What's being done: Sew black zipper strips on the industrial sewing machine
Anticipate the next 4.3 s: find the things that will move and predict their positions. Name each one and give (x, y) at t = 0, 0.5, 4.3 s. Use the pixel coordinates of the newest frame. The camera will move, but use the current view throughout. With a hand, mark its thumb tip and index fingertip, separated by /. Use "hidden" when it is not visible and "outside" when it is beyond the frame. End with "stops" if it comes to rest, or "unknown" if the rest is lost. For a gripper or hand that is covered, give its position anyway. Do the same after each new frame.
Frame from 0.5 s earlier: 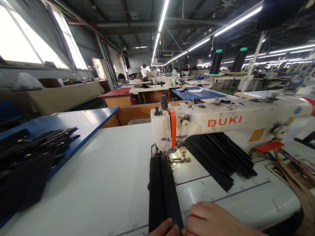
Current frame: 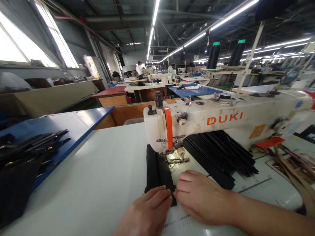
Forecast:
black zipper with fabric panel: (157, 174) (155, 157) (92, 172)
left hand: (166, 208)/(175, 200) (162, 171)/(167, 170) (82, 201)/(95, 183)
right hand: (179, 204)/(182, 203) (173, 173)/(173, 175) (209, 170)/(200, 166)

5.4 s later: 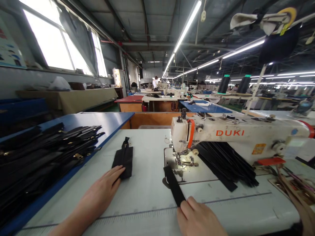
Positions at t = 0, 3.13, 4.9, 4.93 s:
black zipper with fabric panel: (123, 161) (140, 199) (142, 210) (143, 209)
black fabric strip: (175, 187) (168, 188) (169, 192) (169, 192)
left hand: (118, 178)/(125, 169) (145, 176)/(137, 161) (130, 225)/(149, 200) (130, 225)/(149, 200)

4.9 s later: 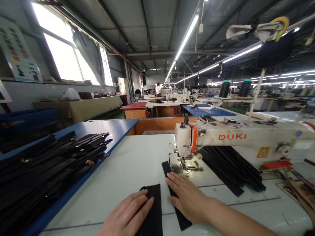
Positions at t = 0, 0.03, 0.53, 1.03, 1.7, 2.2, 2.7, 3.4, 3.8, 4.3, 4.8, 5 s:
black zipper with fabric panel: (152, 211) (152, 211) (167, 211) (181, 203) (181, 197) (181, 197) (180, 202) (178, 205) (178, 210) (180, 200) (179, 190) (178, 189)
black fabric strip: (175, 195) (176, 196) (184, 202) (189, 198) (189, 191) (189, 192) (187, 196) (189, 199) (189, 206) (191, 197) (191, 191) (190, 190)
left hand: (141, 225)/(157, 202) (141, 225)/(157, 202) (157, 220)/(172, 199) (179, 195)/(190, 187) (178, 192)/(187, 187) (178, 192)/(187, 187) (177, 194)/(187, 188) (177, 199)/(189, 189) (173, 213)/(188, 189) (178, 187)/(188, 182) (179, 180)/(188, 175) (179, 179)/(188, 174)
right hand: (169, 197)/(165, 179) (169, 199)/(166, 179) (179, 234)/(177, 193) (187, 212)/(176, 195) unknown

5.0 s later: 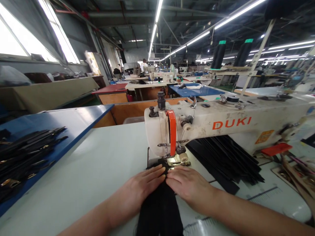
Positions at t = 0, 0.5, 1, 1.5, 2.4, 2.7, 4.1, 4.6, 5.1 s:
black zipper with fabric panel: (156, 203) (153, 215) (158, 210) (158, 213) (159, 212) (159, 215) (158, 216) (159, 210) (157, 180)
black fabric strip: (172, 202) (171, 215) (173, 218) (172, 219) (173, 214) (173, 216) (173, 215) (172, 210) (168, 186)
left hand: (156, 189)/(170, 179) (154, 200)/(170, 189) outside outside outside outside unknown
right hand: (172, 185)/(167, 187) (171, 185)/(168, 186) (190, 224)/(178, 223) outside outside outside outside outside (184, 223)/(178, 218)

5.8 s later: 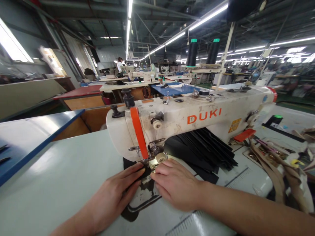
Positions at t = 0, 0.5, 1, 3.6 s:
black zipper with fabric panel: (132, 167) (123, 176) outside hidden
black fabric strip: (139, 184) (133, 178) outside hidden
left hand: (140, 186)/(147, 174) (127, 223)/(135, 199) outside outside
right hand: (155, 186)/(157, 186) (162, 187)/(154, 191) (161, 194)/(157, 200) unknown

